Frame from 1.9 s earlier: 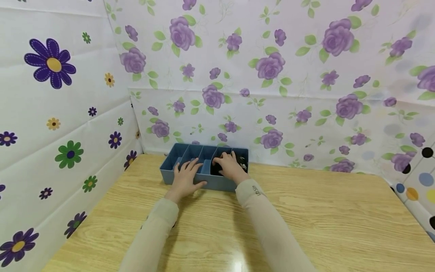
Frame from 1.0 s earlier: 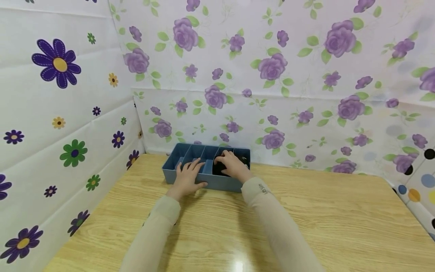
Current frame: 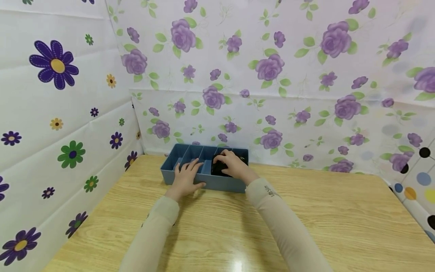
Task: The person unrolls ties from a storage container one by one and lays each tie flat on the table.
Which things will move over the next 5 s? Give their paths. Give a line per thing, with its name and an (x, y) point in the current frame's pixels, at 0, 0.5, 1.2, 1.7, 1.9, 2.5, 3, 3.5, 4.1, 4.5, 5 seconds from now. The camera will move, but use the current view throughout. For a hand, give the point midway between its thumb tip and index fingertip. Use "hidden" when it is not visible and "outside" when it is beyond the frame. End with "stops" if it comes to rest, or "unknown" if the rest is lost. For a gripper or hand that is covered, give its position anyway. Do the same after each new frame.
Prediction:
black tie with red flowers: (218, 167) (219, 166) (221, 166) (223, 166) (225, 166) (232, 168) (242, 176) (252, 178) (262, 187) (267, 194) (268, 201)
right hand: (215, 166) (215, 165) (217, 163) (220, 162) (221, 162) (229, 165) (239, 171) (250, 176) (261, 184) (265, 191) (266, 197)

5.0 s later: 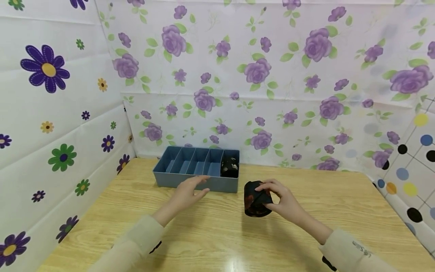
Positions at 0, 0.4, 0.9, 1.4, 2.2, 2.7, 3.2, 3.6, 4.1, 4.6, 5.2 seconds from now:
black tie with red flowers: (258, 199) (256, 205) (256, 210) (255, 217) (255, 218) (255, 218) (253, 218) (252, 219) (253, 220) stops
left hand: (208, 182) (231, 195) (248, 200) (249, 208) (249, 209) (249, 210) (243, 210) (239, 213) (240, 219) (240, 225) (243, 229)
right hand: (255, 195) (254, 201) (254, 204) (252, 209) (252, 211) (253, 212) (253, 211) (250, 211) (251, 213) stops

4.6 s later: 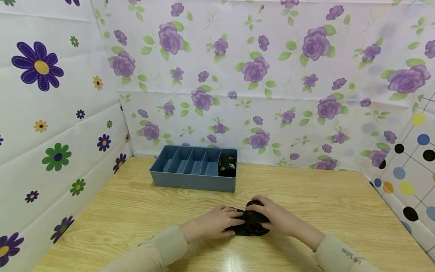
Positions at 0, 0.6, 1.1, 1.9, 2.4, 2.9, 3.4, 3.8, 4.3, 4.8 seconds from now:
black tie with red flowers: (250, 221) (251, 223) (252, 223) (253, 223) (251, 223) (244, 221) (239, 219) (236, 219) (232, 219) (232, 220)
left hand: (237, 225) (240, 228) (242, 230) (241, 229) (239, 227) (233, 224) (228, 223) (225, 222) (220, 222) (220, 223)
right hand: (249, 214) (251, 214) (254, 216) (259, 218) (255, 217) (248, 215) (242, 213) (241, 214) (239, 214) (242, 214)

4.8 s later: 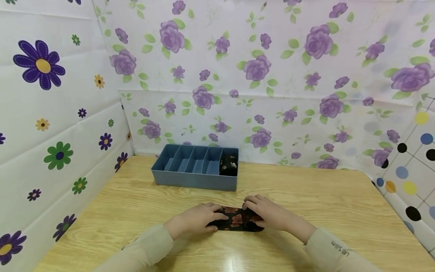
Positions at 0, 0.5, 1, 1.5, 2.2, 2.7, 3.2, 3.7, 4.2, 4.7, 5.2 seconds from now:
left hand: (222, 222) (231, 226) (234, 227) (234, 226) (234, 226) (233, 226) (232, 226) (231, 226) (226, 225) stops
right hand: (244, 213) (245, 214) (246, 214) (246, 216) (248, 215) (251, 215) (253, 218) (255, 217) (251, 216) (252, 218) (255, 218)

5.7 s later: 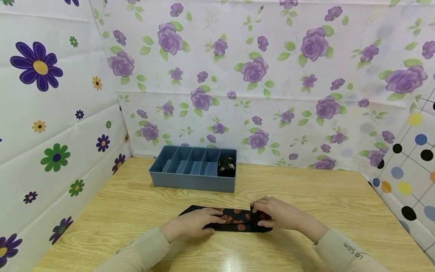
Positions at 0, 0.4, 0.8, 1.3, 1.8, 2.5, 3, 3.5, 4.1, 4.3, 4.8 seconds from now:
left hand: (218, 224) (212, 222) (214, 223) (226, 225) (235, 225) stops
right hand: (251, 215) (249, 217) (252, 217) (252, 215) (253, 214) (254, 217) (257, 219) (257, 219) (258, 219) (260, 219) (263, 219)

